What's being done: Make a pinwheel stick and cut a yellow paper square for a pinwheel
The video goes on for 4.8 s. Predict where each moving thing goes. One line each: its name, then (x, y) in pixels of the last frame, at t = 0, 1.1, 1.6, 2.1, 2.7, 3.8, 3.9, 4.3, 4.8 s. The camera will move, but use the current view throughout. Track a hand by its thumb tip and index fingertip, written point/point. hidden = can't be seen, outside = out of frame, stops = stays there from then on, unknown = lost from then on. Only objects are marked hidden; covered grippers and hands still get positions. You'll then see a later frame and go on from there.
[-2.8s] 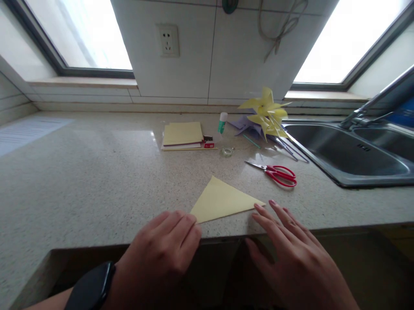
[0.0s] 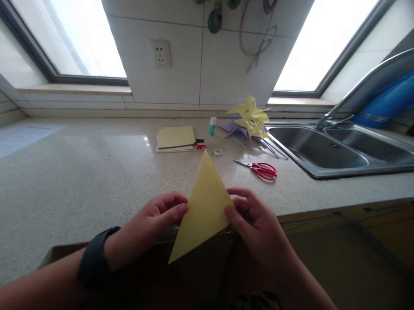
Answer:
folded yellow paper triangle: (204, 209) (196, 223) (196, 217) (190, 220) (191, 226) (197, 248) (196, 250) (198, 250) (206, 244)
left hand: (188, 207)/(193, 211) (192, 205)/(196, 210) (191, 207)/(199, 209) (188, 198)/(196, 200) (194, 212)/(201, 206) (197, 239)/(210, 209) (198, 240)/(210, 209) (197, 242)/(209, 207) (198, 237)/(209, 220)
right hand: (226, 207)/(223, 194) (223, 210)/(213, 207) (219, 208)/(213, 201) (223, 214)/(210, 211) (223, 210)/(215, 202) (194, 226)/(195, 234) (193, 227)/(192, 232) (194, 226)/(193, 233) (200, 219)/(199, 223)

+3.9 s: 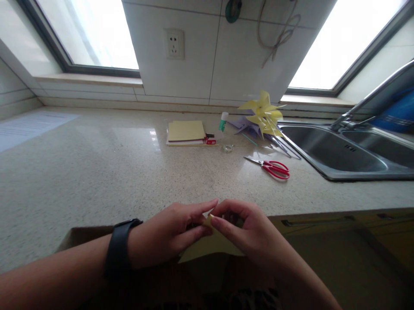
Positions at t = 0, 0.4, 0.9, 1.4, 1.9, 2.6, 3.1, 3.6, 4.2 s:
folded yellow paper triangle: (211, 241) (213, 241) (220, 237) (217, 225) (220, 216) (218, 237) (220, 238) (222, 235) (223, 235)
left hand: (212, 232)/(223, 203) (211, 234)/(221, 201) (213, 229)/(222, 214) (212, 219)/(210, 232) (206, 204)/(206, 200) (210, 211)/(209, 214) (211, 214)/(208, 218) (209, 208)/(210, 219) (209, 208)/(211, 217)
right hand: (208, 219)/(206, 224) (210, 218)/(207, 225) (215, 211)/(212, 216) (218, 210)/(218, 221) (228, 209)/(223, 212) (227, 228)/(225, 230) (226, 223)/(224, 227) (230, 221)/(228, 226) (230, 219)/(230, 226)

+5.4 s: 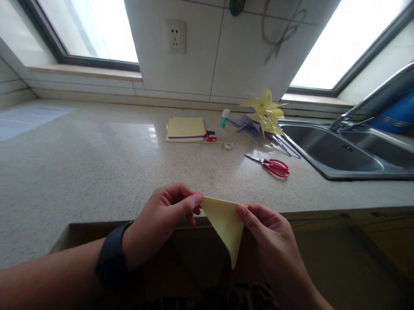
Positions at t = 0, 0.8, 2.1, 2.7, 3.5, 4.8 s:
folded yellow paper triangle: (227, 224) (224, 212) (207, 225) (207, 221) (214, 251) (216, 202)
left hand: (203, 196)/(198, 207) (201, 191)/(196, 200) (213, 206)/(205, 221) (212, 203)/(206, 217) (221, 227)/(212, 242) (206, 213)/(216, 199)
right hand: (237, 210)/(234, 209) (232, 210)/(225, 219) (232, 217)/(236, 235) (239, 214)/(248, 236) (220, 227)/(228, 243) (230, 188)/(230, 189)

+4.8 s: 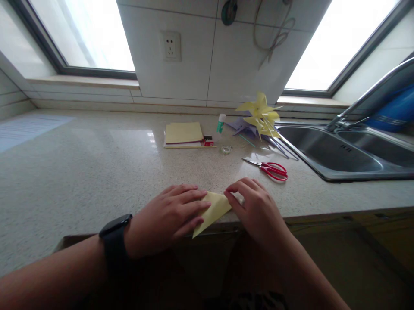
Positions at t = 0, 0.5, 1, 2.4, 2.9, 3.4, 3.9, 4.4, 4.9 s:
folded yellow paper triangle: (213, 208) (218, 198) (212, 206) (209, 201) (211, 196) (214, 198) (216, 200) (216, 200) (212, 197)
left hand: (203, 220)/(213, 206) (198, 221)/(211, 200) (204, 221)/(211, 206) (195, 213)/(211, 194) (201, 229)/(211, 200) (202, 231)/(207, 201) (197, 229)/(201, 201) (197, 230)/(200, 202) (211, 236)/(224, 203)
right hand: (227, 193)/(227, 195) (204, 220)/(199, 197) (224, 217)/(220, 195) (210, 226)/(206, 195) (210, 226)/(208, 193) (224, 227)/(222, 194) (238, 228)/(231, 196) (240, 231)/(237, 198) (234, 231)/(229, 200)

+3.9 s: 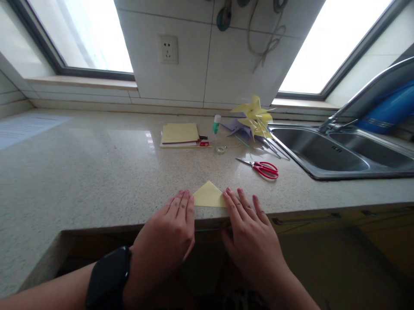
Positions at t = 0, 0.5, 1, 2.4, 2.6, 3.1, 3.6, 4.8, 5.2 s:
folded yellow paper triangle: (209, 197) (209, 197) (205, 195) (217, 189) (205, 202) (207, 213) (199, 226) (205, 220) (206, 217)
left hand: (190, 224)/(194, 198) (190, 224)/(194, 199) (203, 231)/(217, 199) (188, 200)/(197, 187) (189, 196)/(202, 199) (197, 209)/(205, 213) (199, 214)/(208, 213) (198, 210)/(199, 211) (197, 209)/(200, 210)
right hand: (229, 223)/(224, 193) (231, 226)/(229, 195) (226, 226)/(221, 197) (239, 212)/(232, 204) (226, 222)/(220, 216) (221, 225)/(216, 216) (226, 224)/(218, 216) (225, 216)/(219, 224) (229, 214)/(222, 211)

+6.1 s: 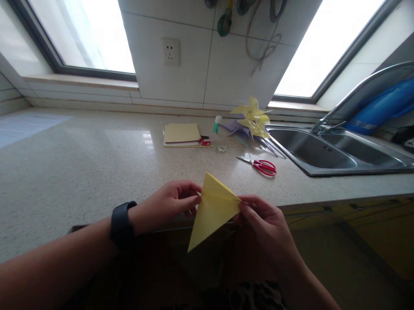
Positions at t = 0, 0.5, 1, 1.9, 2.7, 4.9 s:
folded yellow paper triangle: (214, 207) (210, 205) (215, 202) (209, 198) (208, 214) (212, 205)
left hand: (204, 199)/(207, 197) (205, 201)/(207, 198) (205, 203)/(206, 202) (202, 193)/(196, 183) (204, 202)/(205, 201) unknown
right hand: (238, 203)/(234, 200) (237, 203)/(232, 197) (238, 198)/(233, 203) (234, 200)/(229, 195) (235, 203)/(227, 195) (228, 200)/(225, 205)

